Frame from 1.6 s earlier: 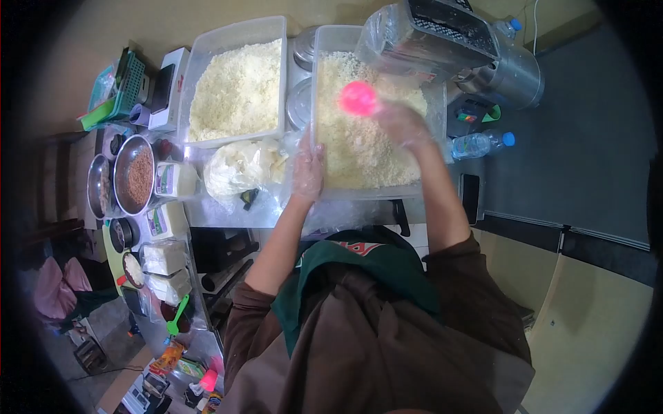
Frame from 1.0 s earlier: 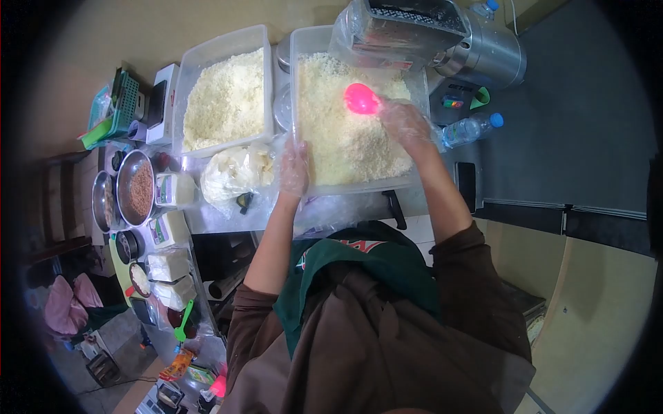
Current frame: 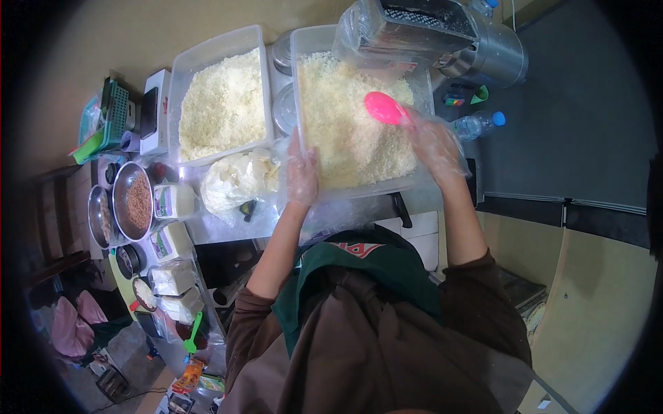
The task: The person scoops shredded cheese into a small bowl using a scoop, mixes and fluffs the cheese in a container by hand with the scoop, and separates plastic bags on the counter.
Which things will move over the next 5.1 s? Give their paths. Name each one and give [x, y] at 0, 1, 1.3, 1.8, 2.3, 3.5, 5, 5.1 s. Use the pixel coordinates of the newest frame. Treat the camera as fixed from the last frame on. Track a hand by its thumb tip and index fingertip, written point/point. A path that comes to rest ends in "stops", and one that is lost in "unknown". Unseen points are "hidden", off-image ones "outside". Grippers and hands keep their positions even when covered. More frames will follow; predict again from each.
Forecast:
pink plastic scoop: [387, 110] [362, 175] [363, 106] [349, 156] [387, 154] [352, 110] [359, 124] [355, 109]
left hand: [313, 150]/[297, 129] [284, 131]/[276, 127] [266, 169]/[261, 171] [307, 155]/[295, 138] [309, 157]/[295, 129] [310, 164]/[296, 133] stops
right hand: [404, 123]/[403, 106] [383, 169]/[378, 160] [376, 115]/[377, 111] [376, 165]/[373, 156] [397, 170]/[395, 164] [373, 121]/[368, 111] [373, 138]/[364, 123] [375, 131]/[366, 120]

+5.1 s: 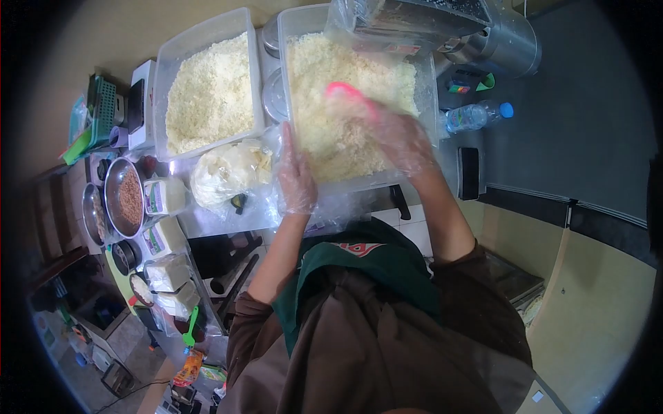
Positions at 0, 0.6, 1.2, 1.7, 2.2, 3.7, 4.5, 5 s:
pink plastic scoop: [350, 95] [370, 104] [391, 83] [361, 88] [354, 110] [387, 108] [378, 70] [338, 123]
left hand: [303, 156]/[285, 124] [302, 156]/[284, 124] [303, 154]/[284, 123] [304, 156]/[285, 122] [302, 156]/[285, 123] [323, 118]/[319, 118] [304, 145]/[291, 122] [301, 139]/[286, 121]
right hand: [372, 120]/[362, 107] [387, 116]/[389, 108] [391, 106]/[408, 108] [371, 98]/[378, 99] [367, 135]/[375, 130] [402, 140]/[405, 113] [387, 84]/[389, 82] [358, 124]/[361, 114]

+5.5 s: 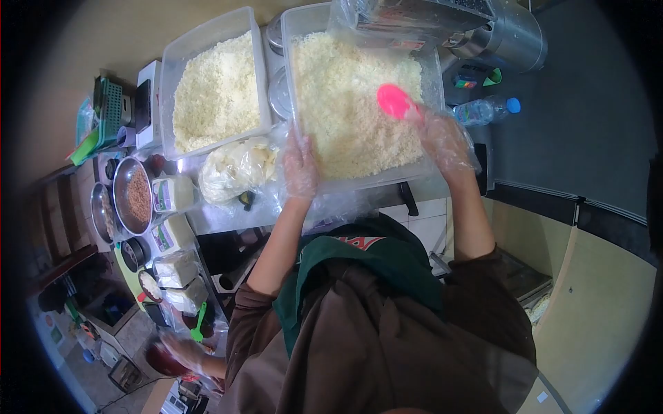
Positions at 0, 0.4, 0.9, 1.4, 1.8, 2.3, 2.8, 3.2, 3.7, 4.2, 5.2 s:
pink plastic scoop: [398, 103] [401, 111] [348, 118] [376, 121] [394, 95] [398, 110] [392, 114] [372, 130] [321, 103] [362, 74] [199, 118]
small red and black bowl: [166, 358] [166, 358] [166, 358] [166, 358] [166, 358] [166, 358] [166, 358] [166, 358] [166, 358] [166, 358] [158, 226]
left hand: [307, 137]/[292, 121] [307, 136]/[293, 121] [304, 136]/[287, 114] [307, 136]/[287, 113] [329, 97]/[333, 83] [351, 93]/[350, 87] [267, 162]/[263, 158] [277, 155]/[269, 139] [308, 134]/[294, 118] [244, 178]/[224, 161] [195, 238]/[193, 234]
right hand: [410, 116]/[415, 113] [419, 130]/[422, 124] [372, 130]/[370, 127] [386, 135]/[388, 126] [414, 123]/[415, 101] [417, 137]/[418, 115] [414, 138]/[413, 117] [398, 142]/[393, 125] [335, 115]/[338, 105] [386, 100]/[379, 79] [206, 118]/[214, 106]

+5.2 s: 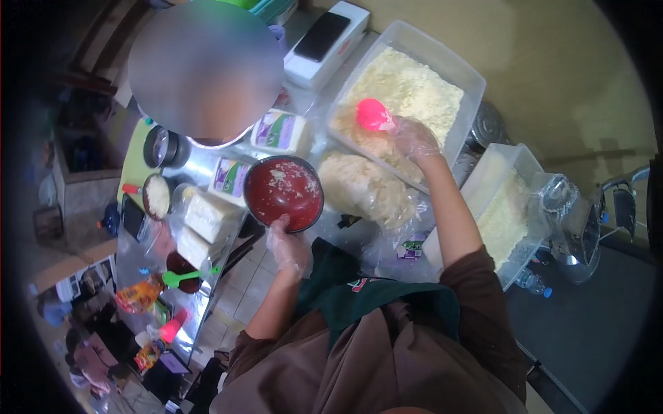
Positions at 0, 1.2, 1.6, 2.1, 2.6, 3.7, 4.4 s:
pink plastic scoop: [376, 116] [405, 135] [390, 59] [400, 84] [422, 112] [415, 123] [436, 88]
small red and black bowl: [284, 194] [333, 68] [343, 70] [330, 72] [349, 75] [345, 100] [352, 119]
left hand: [283, 219]/[279, 209] [321, 90]/[294, 85] [320, 78]/[303, 67] [323, 101]/[300, 84] [325, 74]/[322, 65] [319, 89]/[317, 89] [321, 108]/[323, 109]
right hand: [388, 127]/[395, 120] [404, 132]/[403, 143] [395, 86]/[402, 80] [405, 95]/[408, 95] [428, 132]/[426, 131] [419, 138]/[418, 143] [437, 103]/[436, 107]

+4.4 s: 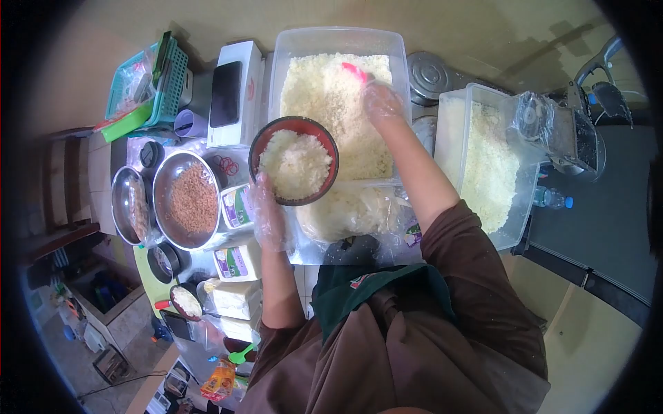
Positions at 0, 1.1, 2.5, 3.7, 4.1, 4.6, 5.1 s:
pink plastic scoop: [356, 72] [319, 111] [357, 125] [334, 145] [324, 163] [326, 217] [349, 266]
small red and black bowl: [293, 160] [293, 159] [290, 154] [325, 147] [309, 159] [316, 192] [326, 244]
left hand: [257, 177]/[263, 168] [252, 177]/[263, 166] [243, 180]/[270, 166] [284, 173]/[298, 155] [270, 194]/[286, 172] [277, 238]/[296, 210] [300, 303]/[303, 274]
right hand: [365, 87]/[367, 89] [354, 138]/[347, 109] [371, 128]/[374, 124] [378, 163]/[358, 133] [373, 181]/[351, 155] [384, 213]/[355, 206] [383, 275]/[367, 258]

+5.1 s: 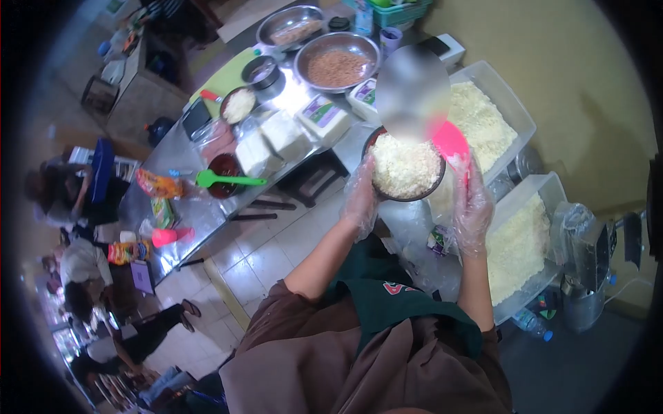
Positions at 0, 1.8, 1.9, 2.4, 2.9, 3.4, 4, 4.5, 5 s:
pink plastic scoop: [452, 144] [528, 278] [521, 267] [512, 246] [513, 256] [488, 264] [516, 253] [525, 258] [537, 247]
small red and black bowl: [404, 164] [289, 91] stops
left hand: [369, 154]/[382, 151] [290, 60]/[287, 51] [376, 90]/[375, 70] [501, 230]/[505, 209] [493, 224]/[493, 206] [491, 228]/[490, 212] [498, 231]/[499, 211] stops
right hand: [460, 175]/[466, 150] [518, 293]/[519, 293] [510, 280]/[510, 280] [515, 263]/[514, 258] [509, 275]/[511, 264] [495, 280]/[492, 278] [515, 267]/[519, 262] [508, 275]/[511, 270] [529, 243]/[531, 241]

